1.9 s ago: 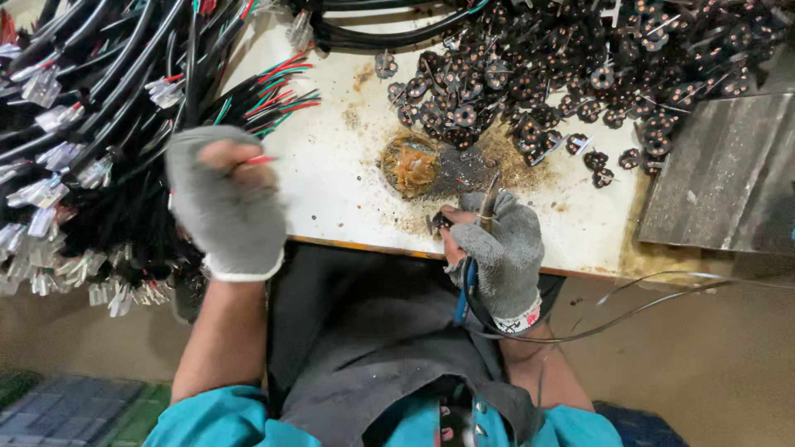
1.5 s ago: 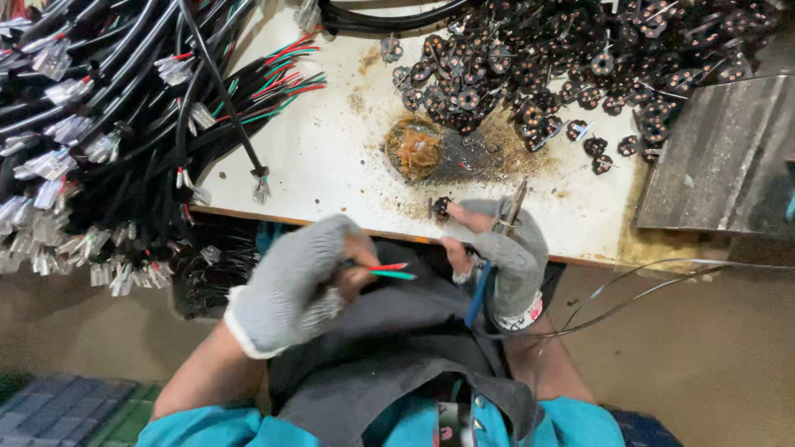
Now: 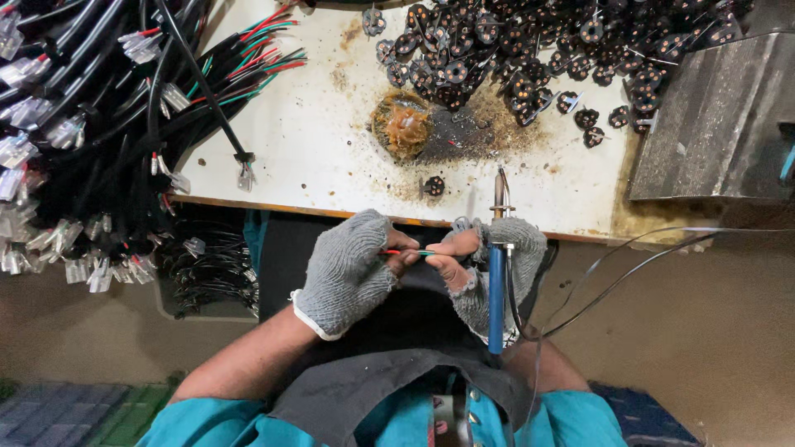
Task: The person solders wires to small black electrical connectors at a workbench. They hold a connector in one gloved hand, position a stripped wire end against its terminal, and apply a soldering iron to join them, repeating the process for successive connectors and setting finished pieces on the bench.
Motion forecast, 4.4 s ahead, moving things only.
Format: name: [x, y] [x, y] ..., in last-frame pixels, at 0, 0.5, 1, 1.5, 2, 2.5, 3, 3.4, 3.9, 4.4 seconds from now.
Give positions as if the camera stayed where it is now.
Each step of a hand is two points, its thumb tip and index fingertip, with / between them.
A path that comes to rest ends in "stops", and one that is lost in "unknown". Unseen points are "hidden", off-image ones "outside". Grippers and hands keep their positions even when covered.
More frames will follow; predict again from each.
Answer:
blue-handled soldering iron: [497, 263] [492, 256] [500, 213] [476, 217] [502, 247] [484, 262] [478, 265] [470, 272] [474, 269] [479, 273]
black cable with red and green wires: [379, 252] [381, 251] [339, 151] [318, 166] [385, 220] [395, 221] stops
left hand: [415, 260]/[408, 247] [418, 257]/[407, 250] [376, 160]/[366, 157] [370, 157]/[357, 162] [409, 227]/[410, 214] [416, 229]/[416, 212] [417, 228]/[412, 211] stops
right hand: [428, 253]/[439, 250] [434, 253]/[437, 250] [457, 198]/[466, 199] [441, 209]/[450, 195] [469, 266]/[470, 230] [453, 254]/[464, 237] [453, 256]/[452, 237] [445, 256]/[454, 261] [456, 262]/[452, 241] [459, 268]/[454, 246]

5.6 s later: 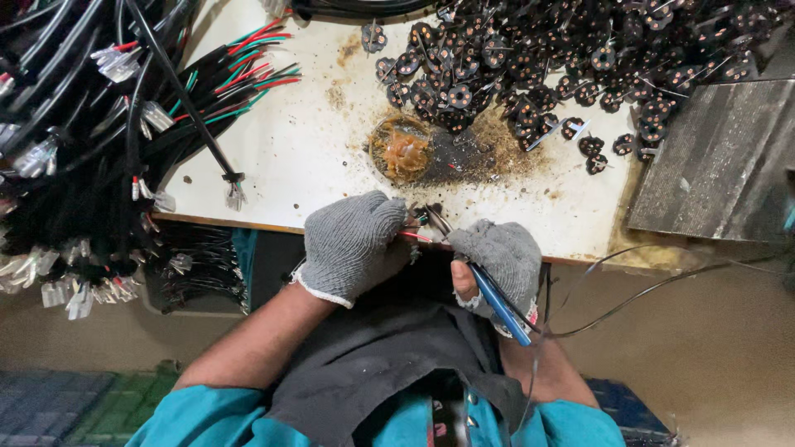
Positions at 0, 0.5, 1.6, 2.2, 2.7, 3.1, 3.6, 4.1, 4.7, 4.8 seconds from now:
blue-handled soldering iron: [476, 273] [477, 265] [482, 260] [476, 274] [490, 277] [497, 256] [484, 247] [497, 247] [485, 250] [486, 252]
left hand: [406, 236]/[397, 226] [409, 238]/[402, 222] [407, 237]/[404, 219] [406, 237]/[408, 214] [407, 236]/[404, 216] [394, 241]/[390, 229] [404, 243]/[400, 243] [403, 253]/[400, 244] [409, 246]/[404, 240] [408, 249]/[403, 243]
right hand: [449, 262]/[455, 240] [447, 248]/[456, 225] [454, 247]/[463, 229] [445, 256]/[447, 243] [465, 260]/[469, 247] [457, 262]/[468, 221] [411, 247]/[433, 229] [444, 231]/[445, 228] [429, 243]/[461, 238] [435, 241]/[473, 236]

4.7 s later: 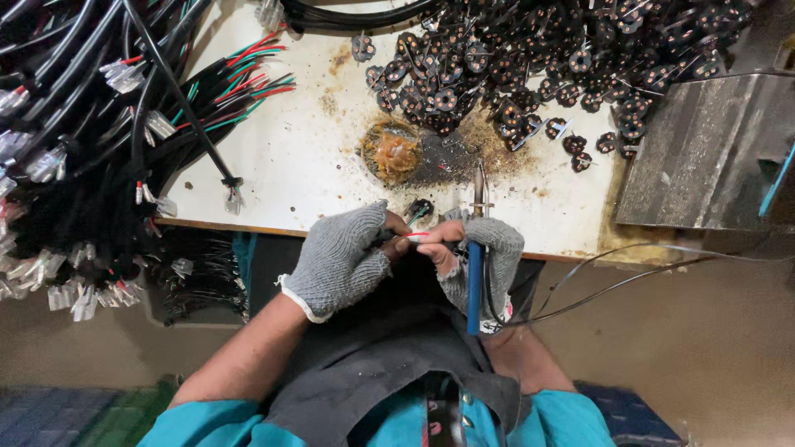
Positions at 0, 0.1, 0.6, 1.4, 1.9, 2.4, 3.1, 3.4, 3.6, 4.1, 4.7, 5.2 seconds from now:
blue-handled soldering iron: [476, 248] [477, 250] [478, 255] [506, 231] [496, 237] [490, 234] [472, 257] [471, 249] [451, 245] [445, 241] [445, 243] [461, 262]
black cable with red and green wires: [385, 238] [388, 241] [390, 242] [318, 151] [324, 161] [325, 157] [364, 253] [378, 256] [377, 255] [378, 224] [383, 226] [386, 223]
small round black connector: [421, 207] [422, 213] [418, 216] [330, 92] [342, 106] [340, 104] [411, 223] [430, 234] [422, 233] [410, 221] stops
left hand: [402, 246]/[397, 240] [401, 248]/[396, 243] [394, 257]/[397, 243] [351, 153]/[334, 151] [358, 161]/[343, 162] [358, 161]/[342, 161] [384, 278]/[378, 271] [393, 283]/[386, 271] [390, 276]/[383, 265] [393, 231]/[382, 221] [400, 230]/[390, 220] [400, 227]/[389, 223]
right hand: [422, 243]/[452, 237] [427, 241]/[463, 235] [428, 249]/[475, 239] [456, 214]/[493, 210] [447, 217]/[458, 216] [445, 216]/[461, 215] [412, 249]/[432, 224] [428, 234]/[436, 234] [424, 236]/[427, 235] [404, 240]/[413, 233] [402, 238]/[413, 233] [421, 272]/[436, 232]

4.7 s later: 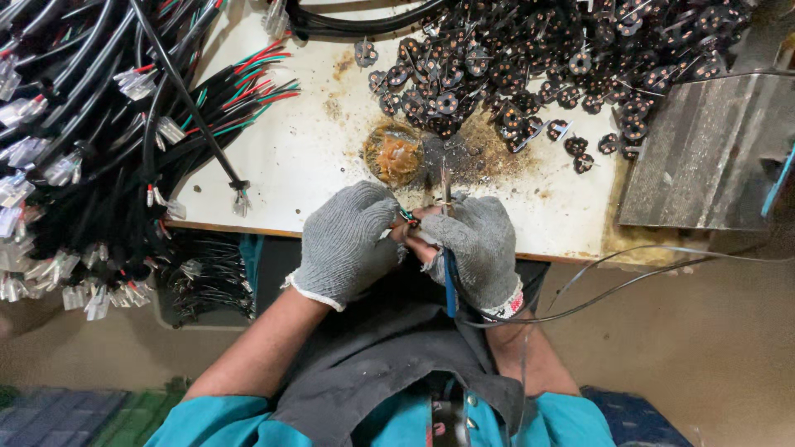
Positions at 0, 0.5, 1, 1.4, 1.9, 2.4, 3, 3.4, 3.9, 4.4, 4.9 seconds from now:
blue-handled soldering iron: [447, 243] [463, 262] [465, 286] [459, 294] [463, 288] [467, 289] [459, 291] [456, 291] [474, 274] [573, 181] [513, 235]
right hand: [404, 239]/[415, 234] [423, 273]/[438, 233] [439, 277]/[441, 259] [446, 277]/[439, 266] [439, 274]/[436, 257] [444, 278]/[440, 257] [433, 278]/[433, 265] [433, 281]/[432, 267] [440, 269]/[454, 249] [520, 167]/[560, 152] [479, 212]/[510, 193]

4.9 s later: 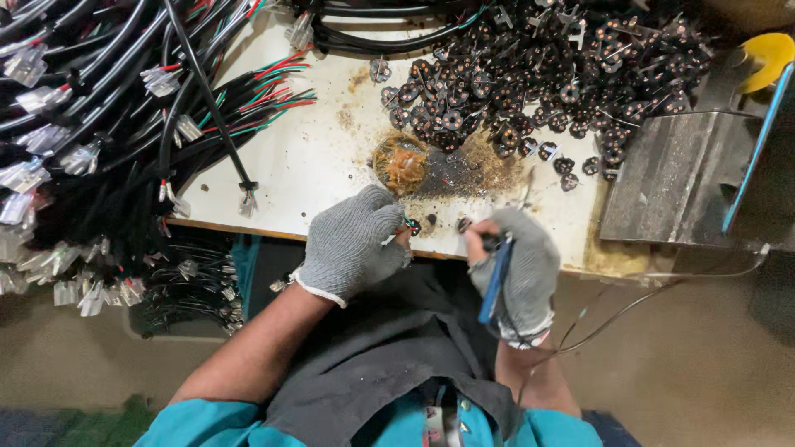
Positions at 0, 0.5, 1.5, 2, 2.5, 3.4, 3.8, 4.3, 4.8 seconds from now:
blue-handled soldering iron: [507, 246] [479, 253] [457, 251] [475, 260] [465, 262] [463, 247] [464, 246] [480, 265] [498, 315]
black cable with red and green wires: [207, 94] [207, 94] [207, 94] [207, 94] [207, 94] [207, 94] [206, 72] [262, 213] [373, 310]
small round black connector: [412, 227] [412, 227] [413, 225] [416, 233] [422, 240] hidden hidden hidden hidden
small round black connector: [465, 226] [441, 235] [443, 211] [435, 224] [437, 222] [436, 219] [438, 219] [430, 225] [430, 225]
right hand: [475, 224]/[506, 207] [446, 242]/[446, 232] [440, 235]/[433, 226] [423, 251]/[441, 237] [424, 255]/[434, 234] [445, 239]/[448, 226] [446, 229]/[443, 225] [437, 248]/[449, 229] [437, 303]/[440, 293]

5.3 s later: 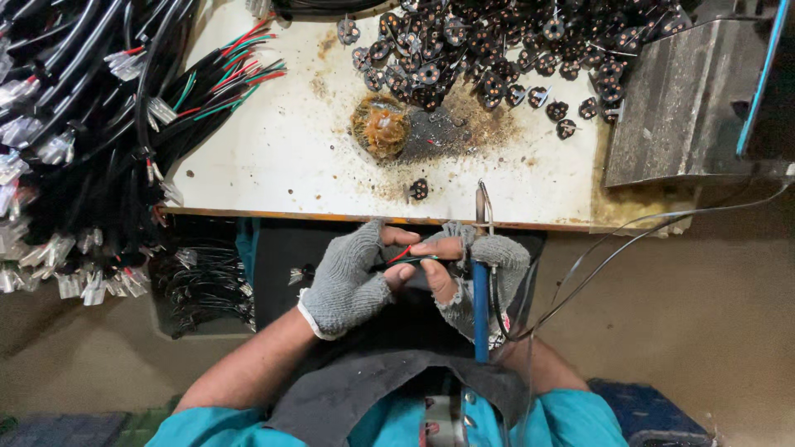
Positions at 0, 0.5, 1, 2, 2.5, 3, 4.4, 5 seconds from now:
blue-handled soldering iron: [481, 271] [480, 271] [478, 268] [472, 247] [499, 192] [461, 211] [467, 262] [459, 269]
black cable with red and green wires: [375, 266] [366, 265] [369, 258] [363, 241] [303, 128] [311, 102] [380, 186] [376, 188]
left hand: [407, 271]/[405, 238] [400, 265]/[391, 255] [399, 265]/[395, 255] [397, 254]/[392, 245] [348, 159]/[333, 161] [350, 146]/[339, 143] [398, 217]/[391, 212] [401, 220]/[390, 213]
right hand: [426, 261]/[421, 252] [418, 257]/[421, 251] [417, 261]/[420, 253] [415, 237]/[423, 237] [451, 176]/[460, 174] [427, 200]/[436, 197] [439, 254]/[440, 235] [437, 260]/[433, 250]

